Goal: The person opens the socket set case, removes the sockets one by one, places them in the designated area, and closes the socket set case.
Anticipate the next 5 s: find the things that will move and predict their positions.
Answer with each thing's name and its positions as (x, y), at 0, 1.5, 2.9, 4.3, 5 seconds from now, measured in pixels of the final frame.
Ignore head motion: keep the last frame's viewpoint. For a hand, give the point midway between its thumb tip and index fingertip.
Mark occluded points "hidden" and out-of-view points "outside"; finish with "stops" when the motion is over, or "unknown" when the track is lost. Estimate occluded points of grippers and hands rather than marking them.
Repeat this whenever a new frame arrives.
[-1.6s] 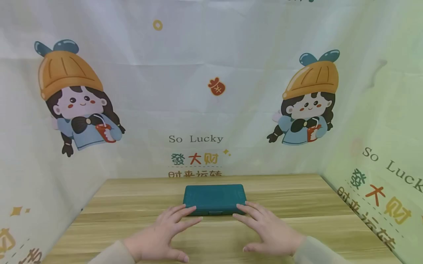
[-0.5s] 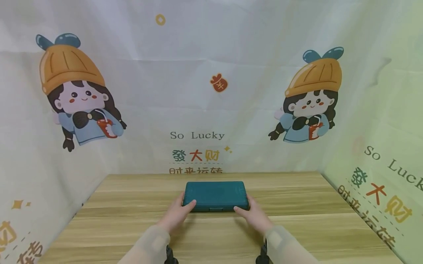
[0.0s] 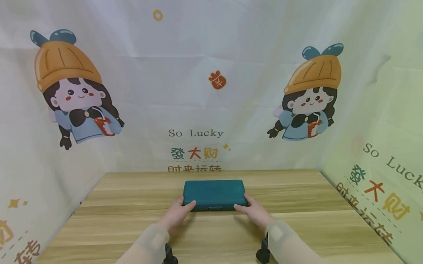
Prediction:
teal socket set case: (215, 195) (214, 209) (219, 211) stops
left hand: (185, 193) (182, 213) (199, 209) stops
right hand: (233, 193) (236, 209) (228, 216) (208, 219) (210, 223)

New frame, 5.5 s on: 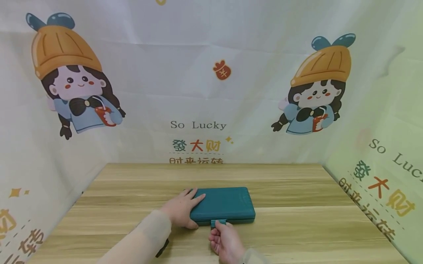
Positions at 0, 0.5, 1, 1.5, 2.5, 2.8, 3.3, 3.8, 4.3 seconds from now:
right hand: (211, 217) (212, 216) (213, 221) (232, 210) (232, 206) (233, 205) (234, 197) (235, 186) (234, 181)

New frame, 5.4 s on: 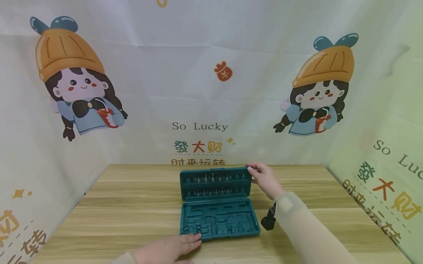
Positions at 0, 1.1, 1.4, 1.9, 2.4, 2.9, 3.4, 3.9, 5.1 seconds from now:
left hand: (195, 243) (190, 238) (191, 238) (191, 238) (192, 245) (190, 251) (192, 221) (193, 216) (194, 217)
right hand: (239, 164) (240, 174) (241, 176) (241, 177) (240, 180) (239, 221) (244, 239) (247, 242) (223, 178)

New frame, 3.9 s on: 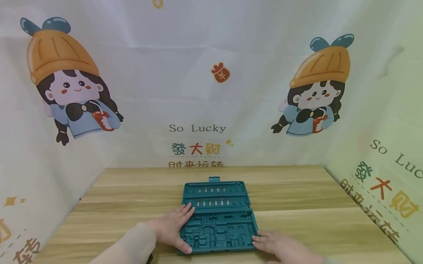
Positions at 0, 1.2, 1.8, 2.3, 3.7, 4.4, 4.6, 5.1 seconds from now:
small silver bit socket: (223, 189) (223, 189) (224, 190) (223, 190) (245, 179) (254, 189) (255, 191) (254, 193)
right hand: (247, 244) (221, 180) (217, 185) (217, 185) (236, 179) (247, 187) stops

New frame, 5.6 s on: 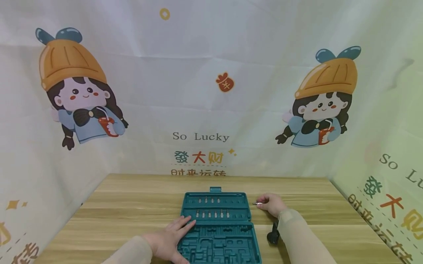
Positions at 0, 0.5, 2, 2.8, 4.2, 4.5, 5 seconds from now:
small silver bit socket: (219, 200) (219, 200) (217, 201) (218, 200) (253, 194) (257, 199) (257, 200)
right hand: (249, 199) (250, 198) (213, 194) (213, 194) (245, 190) (250, 195) (252, 199)

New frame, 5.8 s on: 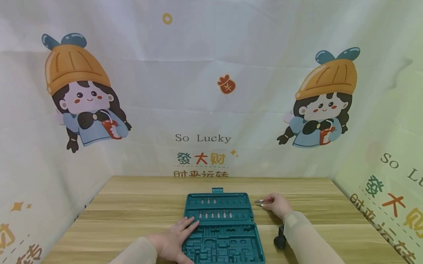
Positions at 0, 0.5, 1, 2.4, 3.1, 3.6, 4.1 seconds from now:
small silver bit socket: (215, 201) (215, 201) (215, 201) (215, 202) (215, 201) (217, 195) (227, 187)
right hand: (255, 199) (236, 185) (212, 191) (209, 196) (210, 195) (211, 190) (220, 186)

